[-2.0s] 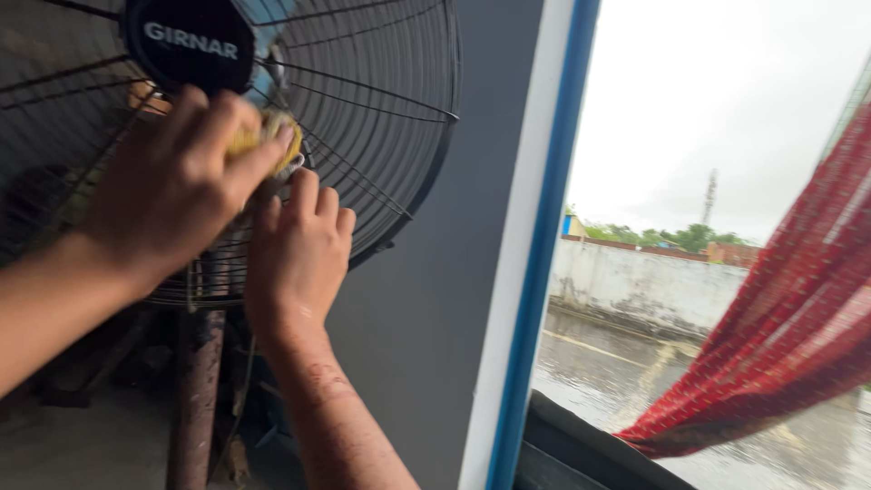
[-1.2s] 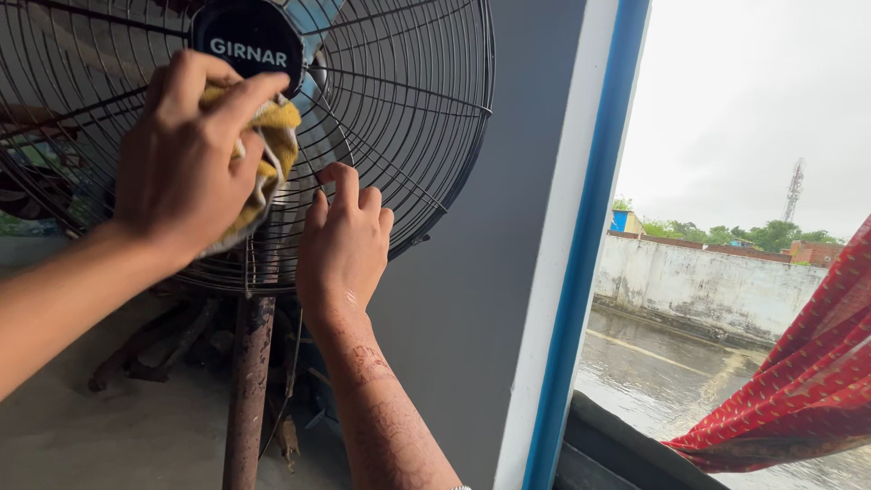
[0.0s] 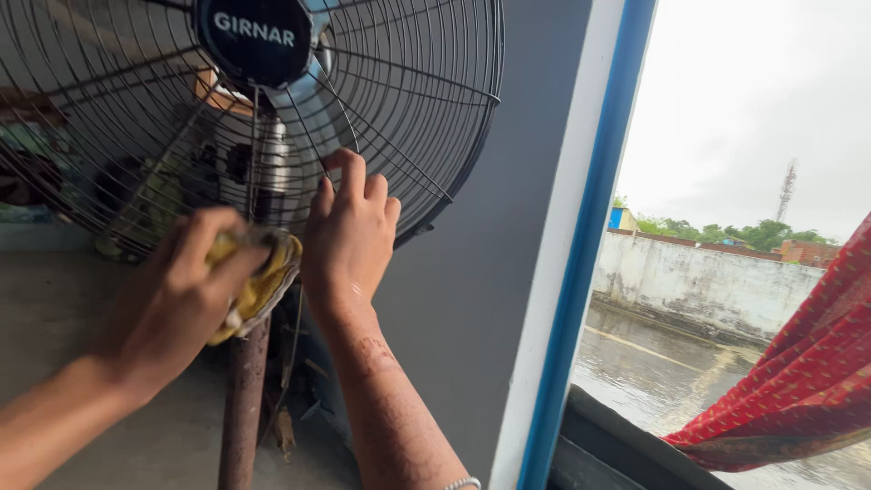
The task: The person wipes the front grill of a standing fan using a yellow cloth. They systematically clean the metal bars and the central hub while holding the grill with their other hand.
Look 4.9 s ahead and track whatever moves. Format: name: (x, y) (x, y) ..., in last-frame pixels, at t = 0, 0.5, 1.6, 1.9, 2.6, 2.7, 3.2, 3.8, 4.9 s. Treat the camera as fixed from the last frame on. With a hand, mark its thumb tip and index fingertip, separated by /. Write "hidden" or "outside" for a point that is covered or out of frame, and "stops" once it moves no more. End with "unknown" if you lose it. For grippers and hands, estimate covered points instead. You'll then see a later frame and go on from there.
yellow and white cloth: (259, 282) (297, 177) (348, 271) (352, 147) (275, 267) (259, 275) (281, 181) (282, 139) (262, 260)
black Girnar pedestal fan: (256, 71) (266, 70) (295, 76) (290, 73) (261, 62) (260, 60) (253, 65) (255, 57) (239, 72)
left hand: (240, 277)/(255, 247) (291, 210)/(293, 178) (335, 289)/(366, 264) (342, 153)/(365, 130) (260, 303)/(306, 271) (238, 307)/(295, 282) (251, 186)/(274, 129) (269, 134)/(260, 121) (245, 230)/(231, 230)
right hand: (326, 187)/(335, 162) (333, 187)/(342, 165) (428, 255)/(391, 257) (447, 260)/(396, 263) (447, 260)/(374, 253) (441, 259)/(376, 255) (377, 249)/(360, 284) (333, 243)/(314, 269) (340, 263)/(306, 264)

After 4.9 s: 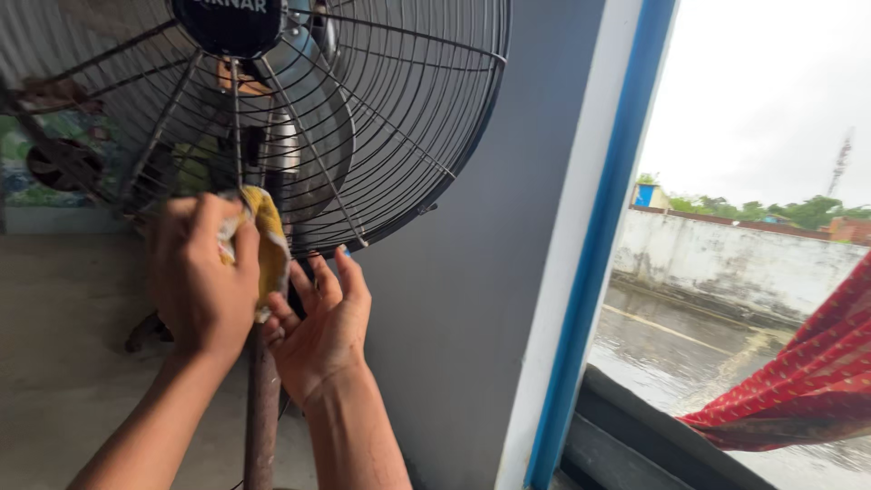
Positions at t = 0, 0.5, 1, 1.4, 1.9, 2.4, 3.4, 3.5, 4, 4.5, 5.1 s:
yellow and white cloth: (265, 248) (247, 270) (259, 211) (279, 275) (218, 290) (203, 300) (191, 367) (180, 371) (209, 238) (271, 251) (275, 257)
black Girnar pedestal fan: (235, 57) (246, 81) (257, 100) (243, 100) (263, 104) (282, 103) (289, 76) (280, 75) (290, 83) (283, 80) (276, 84)
left hand: (248, 218)/(233, 218) (232, 256)/(225, 258) (248, 196)/(236, 194) (272, 315)/(267, 293) (173, 248)/(152, 246) (153, 203)/(186, 224) (168, 239)/(199, 292) (177, 238)/(210, 288) (225, 236)/(209, 212) (268, 274)/(276, 249) (273, 284)/(282, 254)
right hand: (343, 250)/(313, 251) (335, 248)/(317, 251) (335, 250)/(319, 253) (334, 254)/(306, 251) (317, 246)/(300, 258) (302, 253)/(303, 280) (289, 253)/(280, 251) (296, 255)/(271, 248) (326, 261)/(262, 253) (355, 259)/(264, 266) (354, 267)/(267, 266)

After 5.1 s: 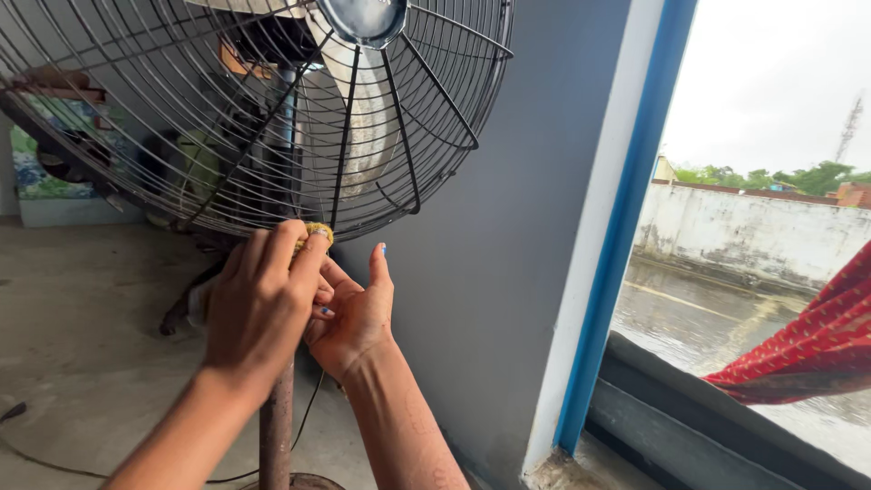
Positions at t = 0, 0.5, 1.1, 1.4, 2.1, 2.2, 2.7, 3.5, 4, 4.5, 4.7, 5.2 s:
yellow and white cloth: (312, 237) (280, 231) (234, 231) (315, 233) (311, 240) (284, 241) (312, 253) (231, 220) (211, 219) (250, 201) (235, 203) (227, 201)
black Girnar pedestal fan: (302, 57) (305, 53) (305, 56) (301, 57) (301, 55) (303, 56) (301, 56) (290, 23) (280, 15) (277, 14) (274, 19) (288, 50)
left hand: (310, 264)/(318, 233) (286, 260)/(294, 234) (249, 241)/(244, 228) (308, 258)/(319, 233) (311, 267)/(322, 246) (280, 262)/(294, 243) (310, 278)/(322, 259) (227, 210)/(214, 184) (201, 177)/(172, 136) (253, 178)/(242, 170) (233, 169)/(221, 182) (228, 176)/(227, 166)
right hand: (386, 247)/(299, 247) (382, 238)/(297, 240) (394, 238)/(302, 238) (380, 239)/(269, 236) (380, 263)/(271, 239) (385, 261)/(291, 239) (378, 254)/(275, 237) (339, 221)/(389, 179) (314, 241)/(375, 178) (313, 272)/(325, 186) (316, 269)/(319, 188) (348, 273)/(330, 184)

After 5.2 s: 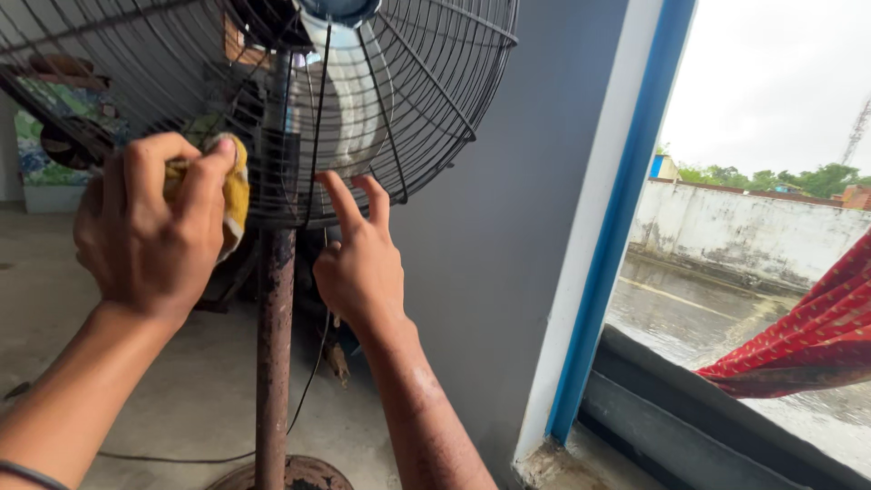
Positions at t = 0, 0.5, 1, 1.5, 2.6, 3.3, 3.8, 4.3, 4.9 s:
yellow and white cloth: (226, 191) (289, 187) (295, 189) (207, 188) (313, 179) (307, 189) (306, 184) (267, 179) (249, 170)
black Girnar pedestal fan: (286, 44) (286, 56) (281, 55) (281, 44) (298, 36) (294, 33) (289, 19) stops
left hand: (227, 166)/(226, 156) (276, 217)/(284, 181) (289, 210)/(288, 183) (220, 194)/(223, 172) (309, 195)/(312, 158) (302, 189)/(309, 146) (308, 194)/(314, 151) (270, 160)/(275, 143) (225, 144)/(232, 113)
right hand: (344, 263)/(326, 176) (334, 250)/(325, 174) (336, 264)/(322, 178) (348, 260)/(321, 180) (334, 221)/(336, 132) (335, 232)/(332, 125) (309, 247)/(321, 153) (305, 259)/(326, 165) (289, 230)/(322, 149)

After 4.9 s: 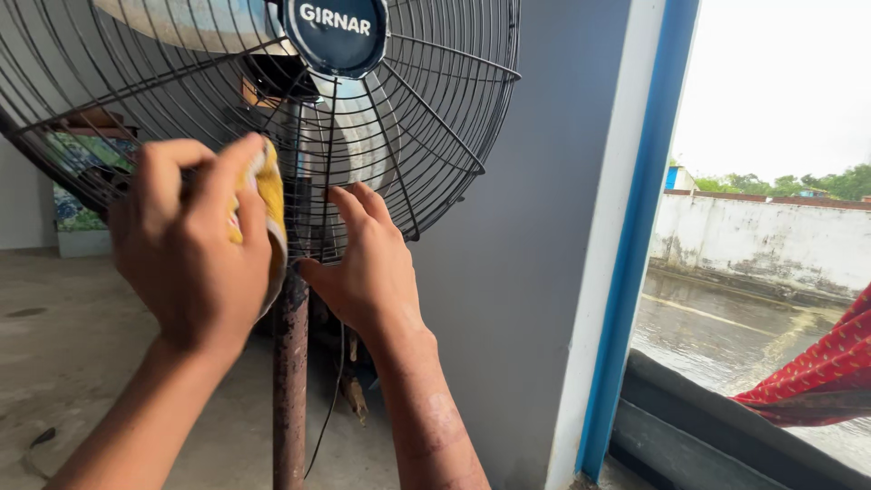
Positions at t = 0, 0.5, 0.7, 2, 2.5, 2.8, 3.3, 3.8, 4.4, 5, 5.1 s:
yellow and white cloth: (265, 211) (317, 198) (272, 194) (282, 174) (280, 155) (289, 152) (302, 147) (283, 145) (280, 147) (293, 126) (295, 111)
black Girnar pedestal fan: (297, 68) (300, 65) (301, 70) (311, 51) (299, 47) (300, 45) (294, 46) (296, 48) stops
left hand: (242, 188)/(248, 159) (314, 195)/(322, 158) (266, 175)/(271, 141) (293, 174)/(300, 140) (263, 147)/(249, 94) (323, 182)/(316, 127) (315, 167)/(311, 119) (281, 144)/(280, 121) (280, 138)/(278, 114) (282, 120)/(276, 88) (318, 131)/(313, 114)
right hand: (305, 265)/(335, 185) (337, 254)/(337, 189) (342, 262)/(332, 189) (341, 260)/(353, 183) (337, 186)/(363, 104) (341, 211)/(349, 109) (330, 202)/(336, 108) (336, 214)/(343, 111) (336, 207)/(342, 111) stops

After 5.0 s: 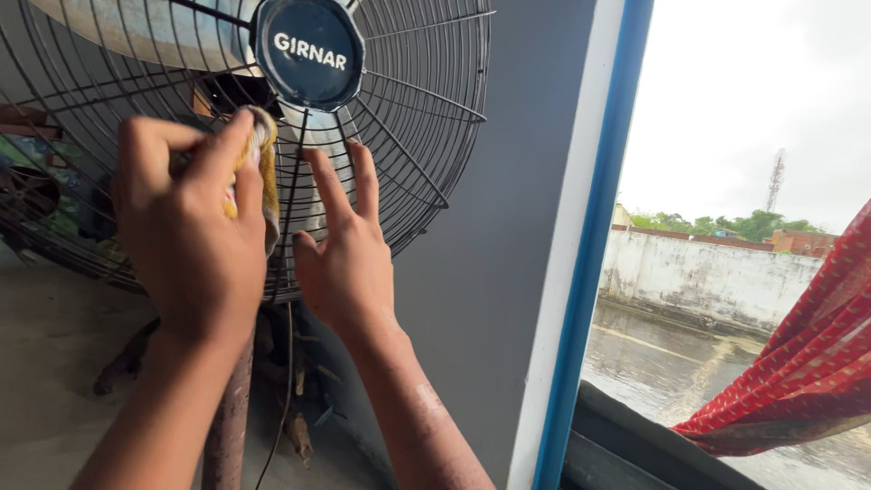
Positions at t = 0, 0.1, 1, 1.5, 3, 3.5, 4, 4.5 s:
yellow and white cloth: (259, 163) (261, 147) (284, 132) (270, 146) (275, 128) (172, 287) (285, 113) (192, 279)
left hand: (247, 156)/(243, 123) (286, 168)/(281, 151) (287, 130)/(288, 99) (249, 159)/(247, 117) (275, 113)/(249, 108) (154, 258)/(122, 264) (284, 114)/(260, 107) (167, 242)/(140, 256)
right hand: (304, 243)/(316, 150) (301, 243)/(317, 151) (309, 238)/(315, 150) (290, 205)/(318, 161) (290, 223)/(317, 148) (280, 225)/(309, 154) (292, 226)/(321, 159) (273, 228)/(312, 156)

